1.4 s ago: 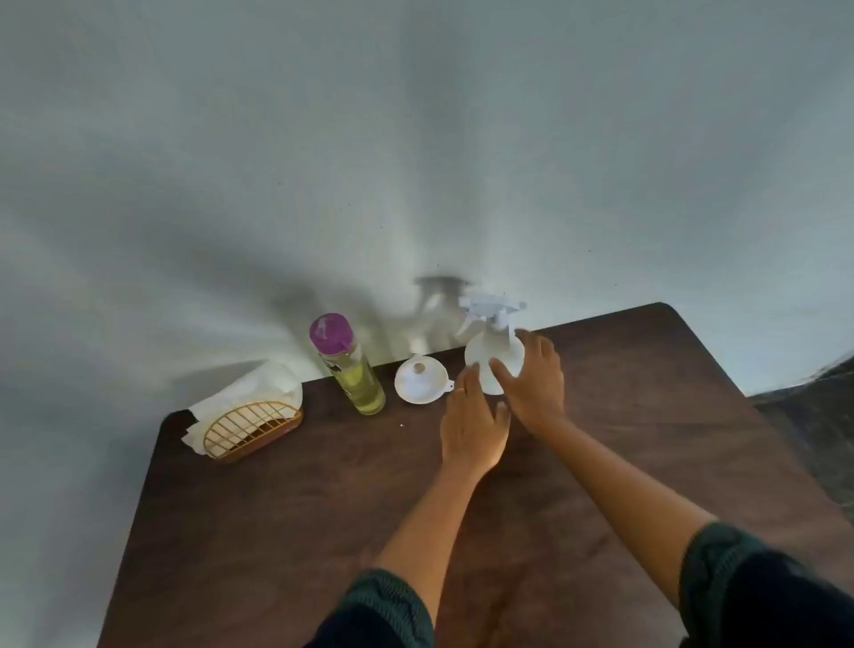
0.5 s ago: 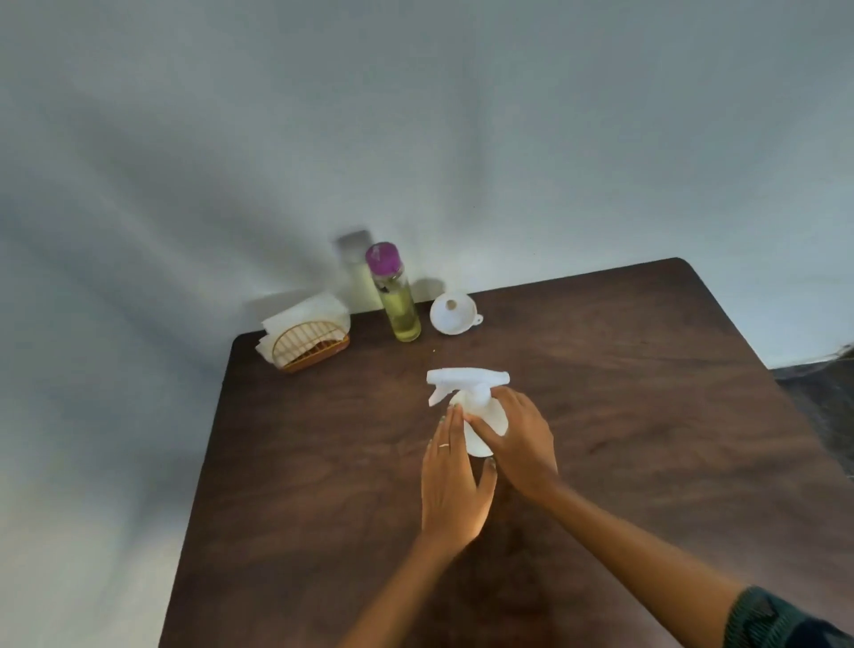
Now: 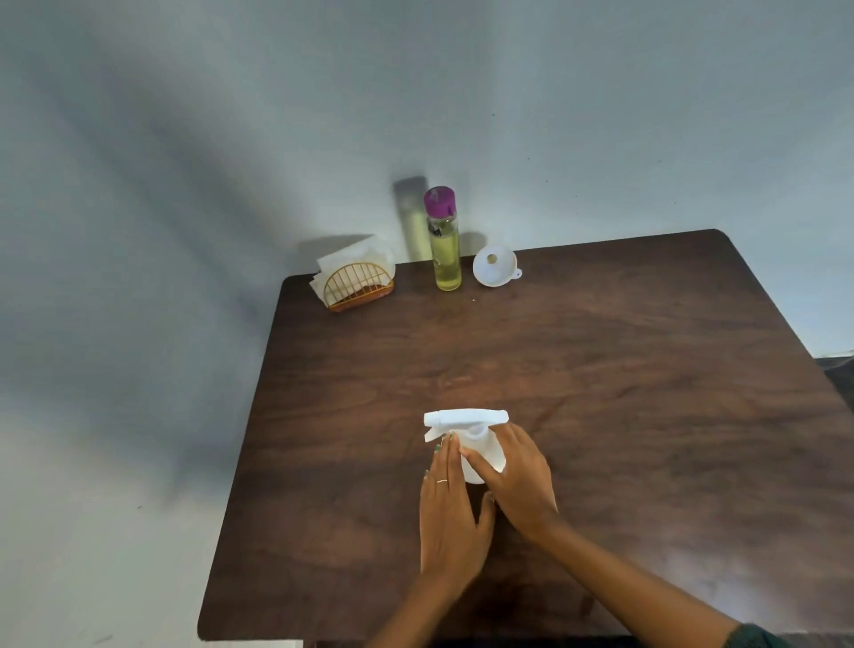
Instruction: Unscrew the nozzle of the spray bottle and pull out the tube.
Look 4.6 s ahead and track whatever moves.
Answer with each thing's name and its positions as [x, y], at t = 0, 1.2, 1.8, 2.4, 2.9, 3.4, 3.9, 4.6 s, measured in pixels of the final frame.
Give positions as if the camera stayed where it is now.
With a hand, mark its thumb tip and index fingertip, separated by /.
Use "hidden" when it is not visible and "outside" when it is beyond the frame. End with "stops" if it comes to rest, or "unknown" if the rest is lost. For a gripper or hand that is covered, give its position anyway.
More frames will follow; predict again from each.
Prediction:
white spray bottle body: [478, 457] [475, 447] [476, 446] [475, 445] [474, 440] [475, 445] [474, 444] [480, 439]
white spray nozzle with tube: [466, 421] [463, 416] [462, 416] [461, 415] [461, 416] [460, 416] [437, 386] [471, 247]
left hand: [486, 489]/[450, 436] [493, 454]/[468, 420] [494, 455]/[463, 420] [491, 453]/[468, 421] [490, 452]/[472, 424] [495, 454]/[465, 421] [496, 449]/[459, 407] [495, 452]/[456, 405]
right hand: [467, 446]/[477, 424] [444, 431]/[464, 386] [451, 428]/[481, 382] [458, 437]/[476, 377] [450, 441]/[471, 374] [450, 430]/[469, 375] [442, 409]/[446, 360] [460, 295]/[478, 257]

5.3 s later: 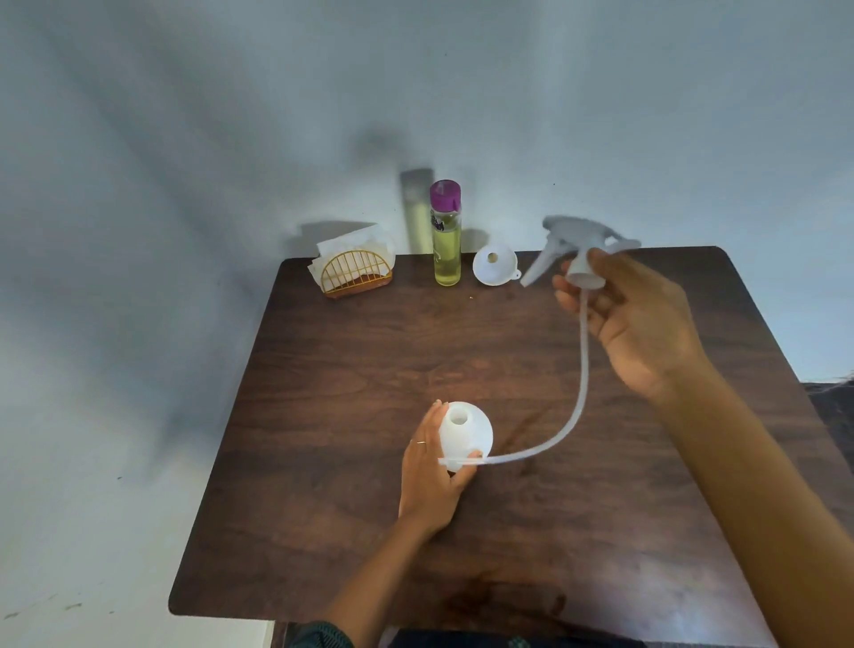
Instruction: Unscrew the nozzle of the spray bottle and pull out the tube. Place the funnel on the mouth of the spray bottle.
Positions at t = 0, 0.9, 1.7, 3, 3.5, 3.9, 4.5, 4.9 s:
white spray nozzle with tube: [580, 244] [525, 427] stops
white funnel: [495, 265] [495, 265] [495, 265] [503, 256] [499, 258] [490, 304] [470, 377] [464, 387]
left hand: [478, 452]/[446, 399] [479, 451]/[445, 400] [443, 425]/[424, 395] [503, 287]/[482, 258] [491, 291]/[466, 251] [473, 351]/[456, 311] [465, 413]/[446, 393] [462, 416]/[445, 399]
right hand: [589, 254]/[580, 253] [529, 441]/[530, 437] [581, 416]/[571, 411] [513, 271]/[519, 242] [521, 262]/[521, 229] [521, 289]/[517, 256] [494, 350]/[483, 325] [488, 362]/[476, 340]

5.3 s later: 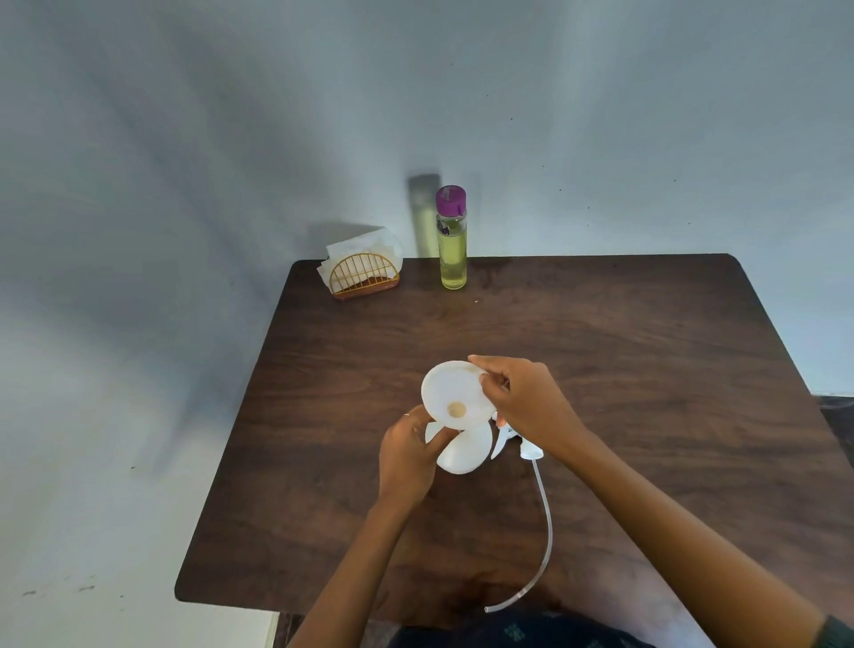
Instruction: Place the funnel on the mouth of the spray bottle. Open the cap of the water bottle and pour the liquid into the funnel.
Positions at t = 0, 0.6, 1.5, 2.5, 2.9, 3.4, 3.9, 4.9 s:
clear bottle of yellow liquid: hidden hidden hidden [458, 245] [454, 192] [459, 173] [460, 193] [470, 214]
purple bottle cap: hidden hidden hidden [455, 192] [453, 86] outside outside [468, 27]
left hand: [454, 422]/[440, 404] [461, 431]/[437, 403] [436, 322]/[422, 304] [480, 260]/[457, 247] [483, 200]/[452, 181] [498, 173]/[464, 150] [508, 197]/[469, 172] [513, 221]/[476, 188]
right hand: [482, 369]/[472, 350] [469, 372]/[468, 352] [495, 295]/[492, 285] [443, 244]/[463, 227] [429, 176]/[457, 152] outside [389, 20]/outside [435, 121]/[407, 75]

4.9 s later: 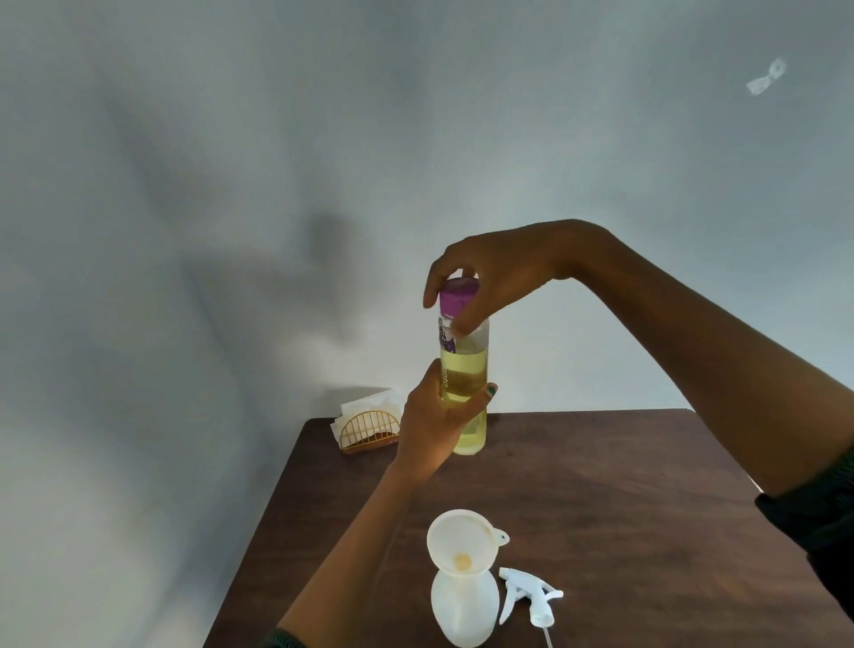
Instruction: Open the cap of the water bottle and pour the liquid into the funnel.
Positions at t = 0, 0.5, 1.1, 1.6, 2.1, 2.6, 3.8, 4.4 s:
clear bottle of yellow liquid: [464, 377] [468, 385] [473, 389] [476, 399] [480, 404] [475, 404] [479, 404] [491, 408]
purple bottle cap: [459, 295] [468, 304] [469, 309] [478, 329] [483, 332] [547, 377] outside outside
left hand: [494, 382]/[467, 359] [496, 390]/[470, 366] [497, 398]/[476, 375] [500, 409]/[477, 385] [504, 418]/[481, 393] [499, 426]/[478, 405] [506, 430]/[483, 411] [514, 443]/[489, 403]
right hand: [442, 327]/[424, 302] [435, 318]/[432, 299] [449, 326]/[451, 316] [472, 352]/[440, 330] [482, 350]/[457, 330] [540, 386]/[559, 362] [517, 455]/[537, 422] [458, 392]/[467, 366]

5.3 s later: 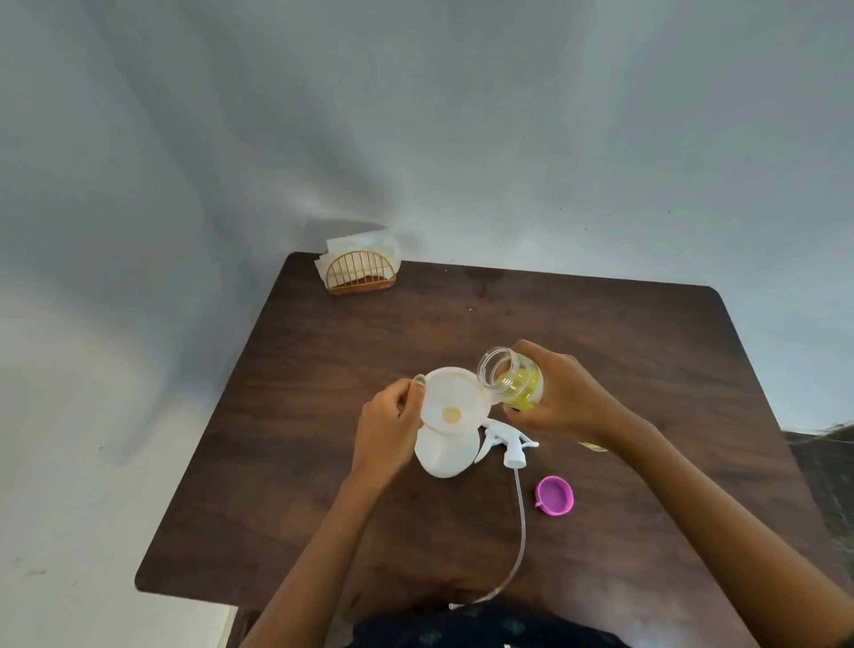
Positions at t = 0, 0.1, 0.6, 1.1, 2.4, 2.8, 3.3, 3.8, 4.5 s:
clear bottle of yellow liquid: [534, 391] [534, 393] [527, 390] [537, 392] [556, 396] stops
left hand: [419, 376]/[419, 409] [419, 377]/[415, 412] [418, 377]/[424, 403] [418, 380]/[431, 399] [420, 380]/[436, 394] [421, 380]/[429, 394] [422, 380]/[435, 398] stops

